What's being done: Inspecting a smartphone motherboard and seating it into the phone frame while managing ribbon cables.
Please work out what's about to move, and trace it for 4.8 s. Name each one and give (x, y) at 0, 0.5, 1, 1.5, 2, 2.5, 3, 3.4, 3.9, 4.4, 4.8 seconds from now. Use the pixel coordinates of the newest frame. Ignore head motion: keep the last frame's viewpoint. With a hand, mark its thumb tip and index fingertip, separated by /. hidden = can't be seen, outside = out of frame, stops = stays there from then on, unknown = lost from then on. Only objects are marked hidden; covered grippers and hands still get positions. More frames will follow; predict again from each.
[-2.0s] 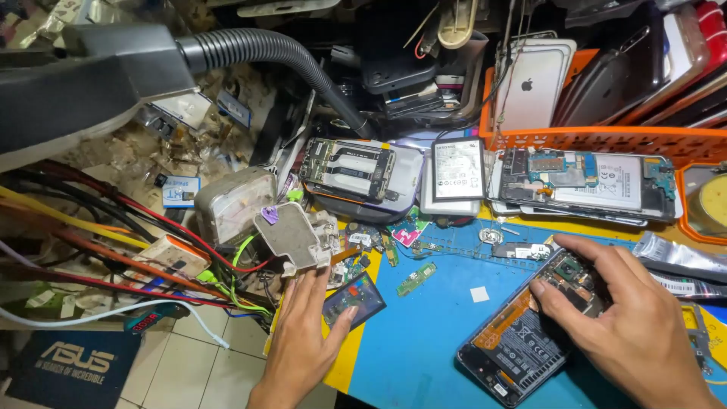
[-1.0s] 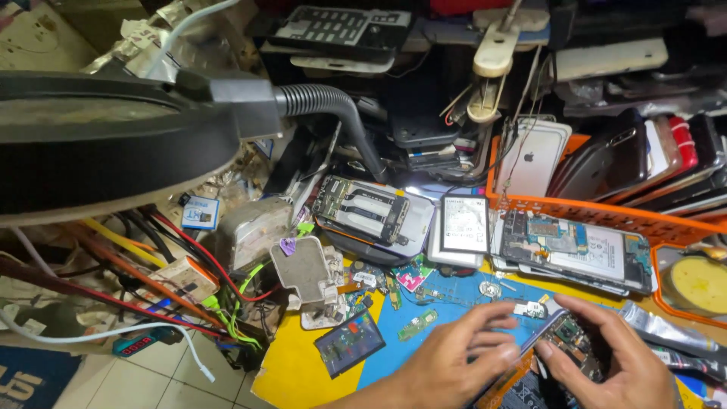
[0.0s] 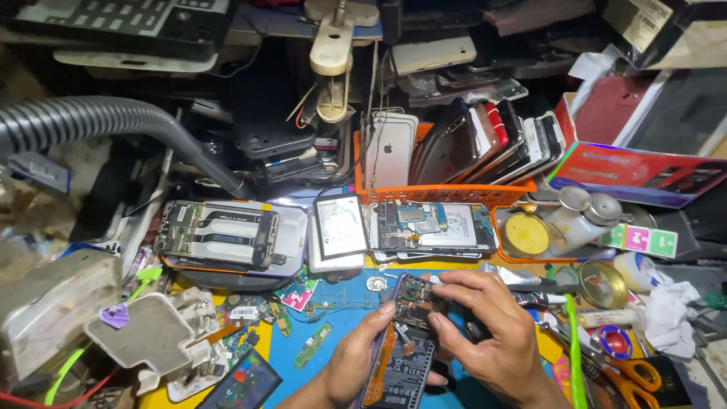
opened smartphone frame with battery and orange ribbon cable: (403, 350) (399, 352) (409, 359) (393, 342) (392, 337) (388, 331) (395, 354) stops
smartphone motherboard with copper shielding: (417, 302) (418, 307) (425, 314) (405, 288) (401, 283) (394, 279) (415, 306) (414, 304) (415, 305) (417, 306) (420, 310)
left hand: (392, 305)/(441, 327) (388, 304)/(441, 310) (397, 311)/(441, 287) (375, 287)/(405, 261) (371, 284)/(399, 253) (365, 280)/(389, 252) (385, 296)/(425, 274) (389, 302)/(412, 280) (391, 301)/(410, 278) (386, 297)/(411, 276) (392, 305)/(398, 283)
right hand: (436, 314)/(438, 290) (418, 322)/(424, 301) (408, 330)/(425, 291) (429, 338)/(431, 321) (418, 349)/(426, 344) (429, 353)/(425, 349) (403, 321)/(412, 290) (407, 318)/(423, 313) (407, 318)/(412, 296) (402, 319)/(404, 280) (404, 326)/(404, 285)

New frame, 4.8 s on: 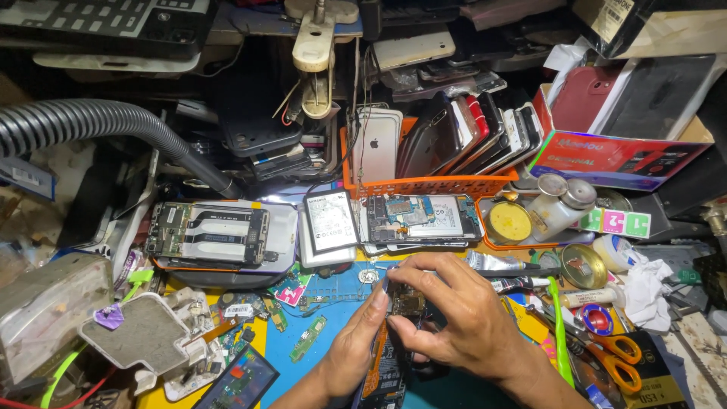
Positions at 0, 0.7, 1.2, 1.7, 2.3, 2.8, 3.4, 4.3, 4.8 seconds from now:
opened smartphone frame with battery and orange ribbon cable: (389, 345) (379, 334) (371, 337) (368, 339) (371, 344) stops
smartphone motherboard with copper shielding: (409, 299) (461, 285) (443, 288) (426, 294) (398, 265) (400, 278) (404, 315) (417, 294) (414, 296)
small copper foil piece: hidden (428, 347) (428, 347) (428, 347) (428, 347) (426, 345) (426, 315) (416, 302) (409, 304)
left hand: (383, 296)/(388, 275) (386, 291)/(368, 261) (368, 290)/(346, 280) (364, 292)/(337, 283) (394, 269)/(388, 272) (390, 282)/(387, 259) (421, 320)/(422, 323) (411, 311)/(407, 278) (411, 309)/(400, 284)
right hand: (394, 315)/(392, 275) (457, 301)/(463, 258) (457, 314)/(463, 275) (449, 325)/(452, 286) (445, 328)/(444, 301) (430, 345)/(437, 345) (437, 317)/(431, 319) (423, 309)/(422, 304) (419, 313)/(421, 309)

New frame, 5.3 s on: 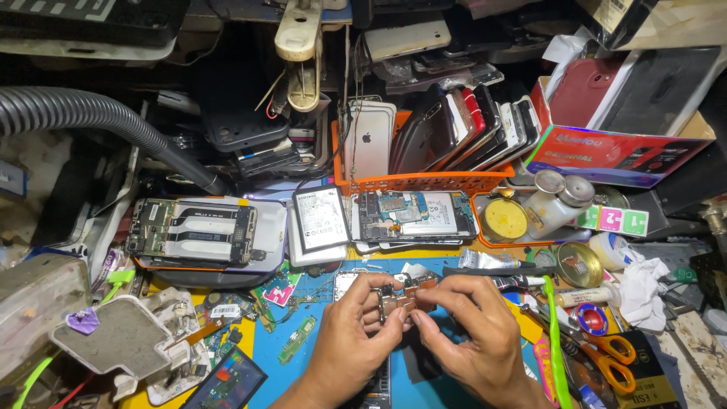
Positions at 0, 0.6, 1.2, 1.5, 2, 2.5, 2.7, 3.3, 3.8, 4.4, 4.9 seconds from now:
left hand: (405, 313)/(401, 288) (413, 319)/(399, 314) (413, 322)/(389, 332) (413, 320)/(396, 327) (412, 317)/(404, 321) (402, 302)/(392, 309) (402, 305)/(390, 315) (402, 304)/(384, 312) (404, 306)/(392, 317) (411, 317)/(390, 326) (411, 318)/(389, 329)
right hand: (418, 310)/(424, 290) (421, 317)/(433, 271) (420, 321)/(429, 281) (421, 318)/(430, 270) (420, 313)/(433, 273) (429, 319)/(419, 300) (426, 328)/(413, 310) (418, 316)/(416, 303) (424, 328)/(411, 313) (420, 318)/(435, 268) (422, 318)/(435, 275)

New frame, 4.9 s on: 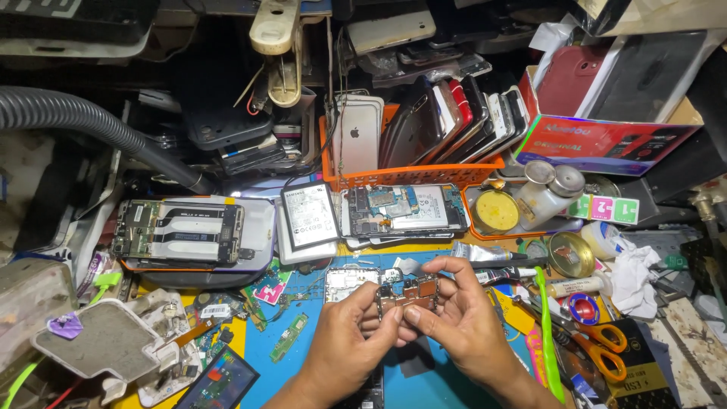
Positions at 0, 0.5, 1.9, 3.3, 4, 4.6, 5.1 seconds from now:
smartphone motherboard with copper shielding: (407, 297) (403, 291) (405, 298) (395, 298) (398, 294) (439, 269) (404, 284)
left hand: (402, 313)/(380, 325) (401, 308)/(400, 311) (406, 312)/(388, 320) (389, 293)/(385, 307) (389, 292)/(390, 308) (395, 302)/(388, 299) (392, 297)/(391, 297)
right hand: (413, 313)/(426, 270) (412, 310)/(425, 262) (413, 312)/(427, 271) (408, 318)/(402, 303) (411, 310)/(412, 300) (441, 286)/(446, 280) (420, 306)/(431, 260)

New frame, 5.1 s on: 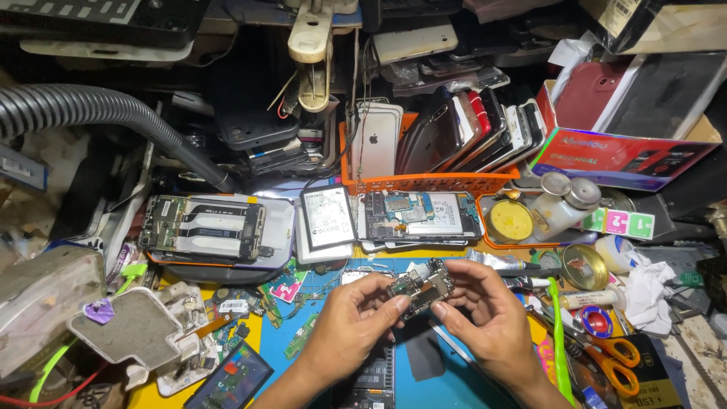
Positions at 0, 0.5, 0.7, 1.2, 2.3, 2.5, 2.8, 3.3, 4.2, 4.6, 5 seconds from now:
opened smartphone frame with battery and orange ribbon cable: (368, 342) (368, 342) (367, 341) (377, 337) (405, 328) (394, 326) (395, 327) (397, 331) stops
smartphone motherboard with copper shielding: (419, 289) (426, 287) (424, 285) (422, 288) (459, 255) (455, 259) (453, 262) (446, 268) (422, 282) (412, 286) (411, 286)
left hand: (408, 301)/(407, 301) (375, 290)/(369, 298) (363, 326)/(323, 316) (390, 333)/(335, 318) (413, 292)/(412, 295) (397, 286)/(406, 286) (398, 290)/(401, 295) (401, 296)/(398, 304) (400, 303)/(407, 296) stops
right hand: (435, 311)/(446, 267) (450, 300)/(452, 291) (449, 298)/(454, 291) (448, 303)/(452, 298) (484, 280)/(481, 270) (482, 282)/(478, 273) (482, 284)/(476, 276) (473, 293)/(470, 287) (451, 307)/(454, 299) (434, 313)/(440, 305) (430, 313)/(437, 307)

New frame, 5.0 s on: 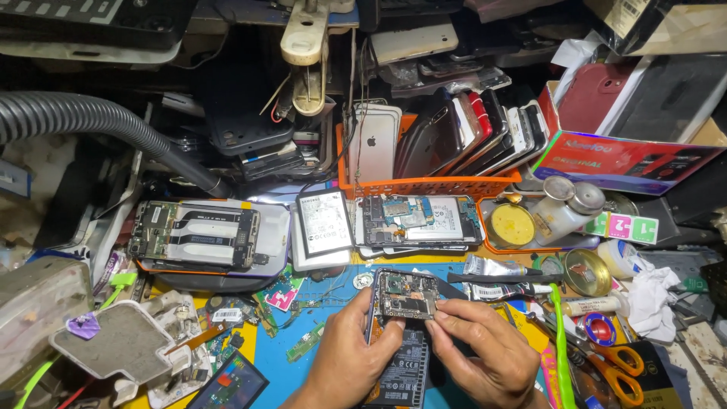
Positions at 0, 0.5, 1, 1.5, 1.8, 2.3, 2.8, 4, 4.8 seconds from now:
smartphone motherboard with copper shielding: (409, 295) (405, 295) (401, 291) (398, 286) (397, 286) (396, 286) (401, 290) (408, 291) (405, 295)
left hand: (399, 318)/(408, 303) (399, 318)/(407, 305) (399, 314)/(406, 299) (395, 305)/(403, 296) (394, 306)/(399, 301) (393, 306)/(398, 299) (399, 311)/(405, 301) (393, 302)/(406, 314) (395, 311)/(410, 295)
right hand: (429, 324)/(436, 318) (428, 327)/(433, 319) (422, 315)/(427, 306) (437, 319)/(440, 304) (426, 353)/(427, 347) (419, 356)/(417, 351) (416, 359)/(414, 352) (439, 315)/(439, 285) (429, 326)/(428, 304)

